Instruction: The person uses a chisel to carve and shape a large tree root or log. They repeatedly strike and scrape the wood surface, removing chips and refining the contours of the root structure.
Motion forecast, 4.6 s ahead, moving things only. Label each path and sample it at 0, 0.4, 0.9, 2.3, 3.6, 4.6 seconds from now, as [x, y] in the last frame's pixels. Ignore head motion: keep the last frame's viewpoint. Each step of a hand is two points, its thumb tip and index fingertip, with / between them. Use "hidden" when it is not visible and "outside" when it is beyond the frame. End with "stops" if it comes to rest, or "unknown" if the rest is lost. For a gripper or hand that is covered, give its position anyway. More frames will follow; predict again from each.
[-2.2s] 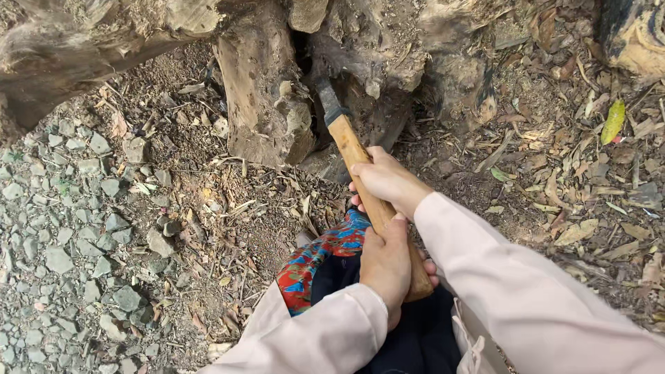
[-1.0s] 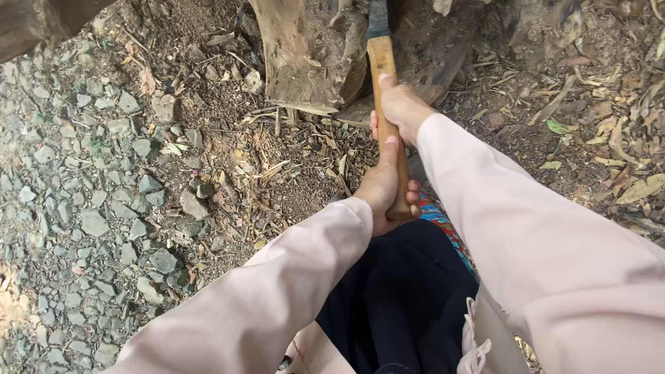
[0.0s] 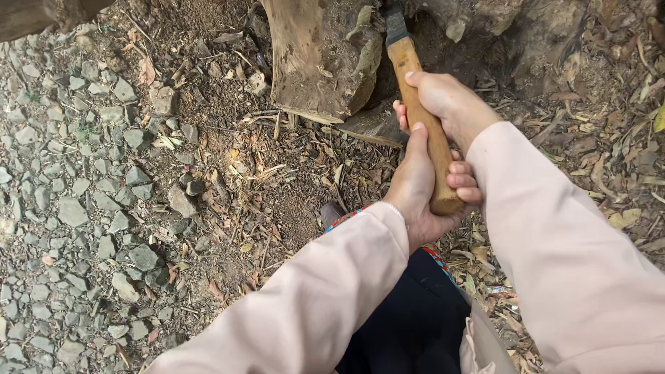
wooden-handled chisel: [415, 96] [421, 85] [416, 108] [417, 125] [416, 100] [399, 163]
left hand: [415, 120]/[450, 153] [422, 111]/[461, 147] [411, 134]/[446, 167] [426, 160]/[450, 183] [434, 121]/[450, 151] [397, 180]/[412, 201]
right hand: [409, 70]/[399, 84] [408, 59]/[404, 86] [405, 77]/[398, 96] [413, 98]/[405, 120] [408, 63]/[396, 85] [397, 157]/[390, 166]

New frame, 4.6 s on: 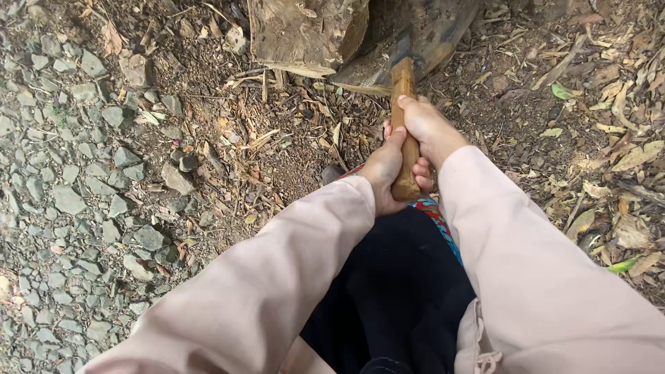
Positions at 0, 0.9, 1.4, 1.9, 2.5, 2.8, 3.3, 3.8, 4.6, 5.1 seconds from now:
wooden-handled chisel: [403, 109] [369, 165] [409, 46] outside outside outside outside outside outside outside
left hand: [402, 129]/[421, 152] [369, 193]/[378, 213] [428, 85]/[446, 104] [494, 7]/[559, 46] outside outside outside outside outside outside
right hand: [401, 102]/[393, 114] [368, 158]/[363, 166] [398, 10]/[393, 15] outside outside outside outside outside outside outside

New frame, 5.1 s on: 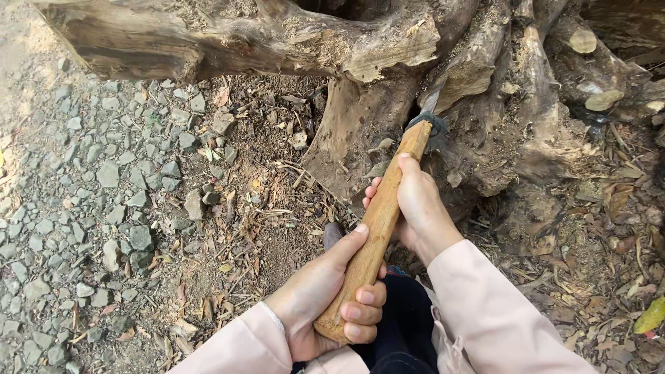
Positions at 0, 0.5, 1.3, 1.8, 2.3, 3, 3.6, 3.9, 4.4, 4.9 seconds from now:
wooden-handled chisel: [389, 197] [406, 203] [375, 186] [368, 161] [373, 186] [373, 173] [375, 167] [373, 172] [381, 157] [393, 169]
left hand: [359, 225]/[377, 269] [394, 303]/[369, 269] [358, 244]/[357, 257] [332, 238]/[314, 237] [343, 253]/[341, 289] [333, 245]/[332, 282] [339, 230]/[342, 263] [336, 232]/[344, 263] [351, 222]/[339, 246] [375, 226]/[367, 253]
right hand: [405, 154]/[385, 171] [425, 152]/[404, 170] [391, 143]/[371, 163] [390, 136]/[362, 148] [382, 156]/[371, 177] [379, 150]/[376, 173] [382, 139]/[383, 162] [378, 144]/[381, 168] [389, 132]/[380, 154] [405, 129]/[391, 153]

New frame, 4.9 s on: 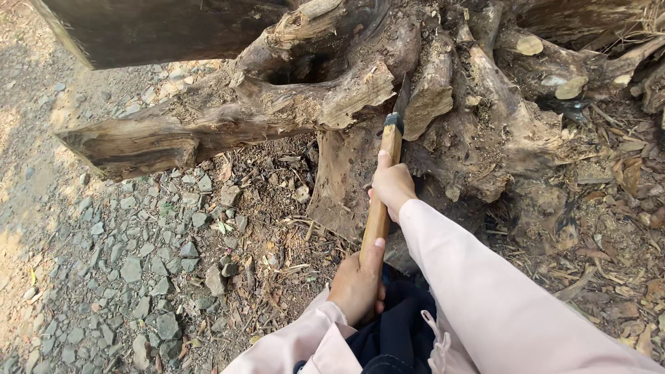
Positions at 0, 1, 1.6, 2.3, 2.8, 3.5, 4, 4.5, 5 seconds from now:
wooden-handled chisel: [382, 187] [359, 161] [376, 158] [354, 172] [385, 136] [367, 161] [388, 145] [395, 156] [377, 194]
left hand: [378, 242]/[379, 272] [345, 215]/[338, 231] [370, 217]/[367, 234] [331, 236]/[331, 254] [381, 180]/[377, 202] [348, 222]/[351, 244] [385, 193]/[389, 216] [411, 209]/[420, 233] [375, 288]/[366, 286]
right hand: [384, 150]/[380, 175] [369, 139]/[357, 152] [385, 122]/[375, 143] [362, 139]/[357, 160] [399, 99]/[381, 125] [377, 130]/[367, 154] [394, 110]/[385, 138] [402, 119]/[394, 142] [375, 161]/[380, 183]

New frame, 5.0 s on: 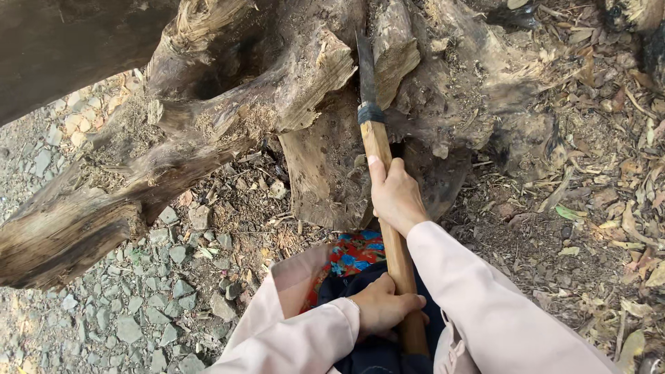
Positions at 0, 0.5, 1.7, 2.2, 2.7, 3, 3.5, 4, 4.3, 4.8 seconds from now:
wooden-handled chisel: [387, 192] [368, 186] [379, 143] [376, 199] [429, 171] [484, 149] [493, 141] [515, 132] [527, 125] [519, 104]
left hand: [421, 298]/[405, 293] [392, 280]/[372, 281] [403, 204]/[394, 218] [405, 300]/[386, 295] [505, 265]/[485, 266] [580, 227]/[569, 228] [586, 211]/[566, 213] [607, 174]/[607, 184] [601, 158]/[603, 170] [583, 127]/[590, 135]
right hand: [374, 158]/[384, 177] [361, 150]/[371, 168] [373, 78]/[365, 109] [366, 170]/[377, 187] [410, 148]/[420, 162] [462, 122]/[461, 135] [462, 112]/[461, 131] [466, 103]/[470, 117] [476, 72]/[468, 100] [475, 56]/[460, 91]

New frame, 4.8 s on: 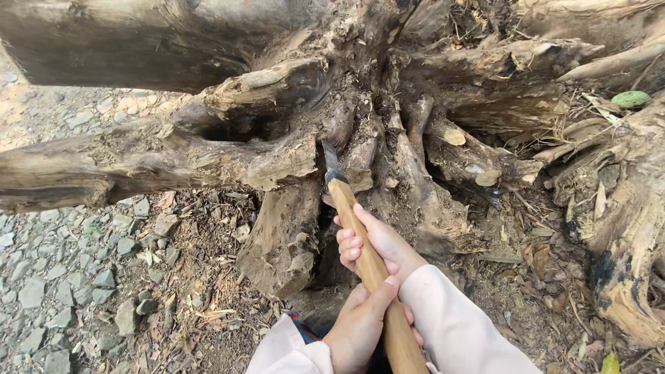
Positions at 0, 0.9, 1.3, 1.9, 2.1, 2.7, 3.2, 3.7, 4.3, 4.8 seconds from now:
wooden-handled chisel: [364, 249] [337, 245] [380, 233] [407, 229] [399, 220] [397, 219] [392, 206] [391, 186] [391, 191] [367, 175]
left hand: [388, 285]/[398, 295] [386, 315]/[400, 328] [402, 263]/[431, 282] [418, 258]/[458, 278] [415, 254]/[453, 278] [416, 238]/[446, 253] [409, 232]/[438, 248] [405, 193]/[434, 211] [399, 188]/[434, 208] [375, 179]/[404, 183]
right hand: [353, 204]/[336, 222] [324, 211]/[325, 225] [358, 198]/[359, 214] [386, 200]/[383, 214] [386, 195]/[383, 211] [373, 190]/[374, 205] [369, 178]/[368, 195] [365, 160]/[360, 171] [355, 159]/[351, 168] [339, 150]/[339, 160]

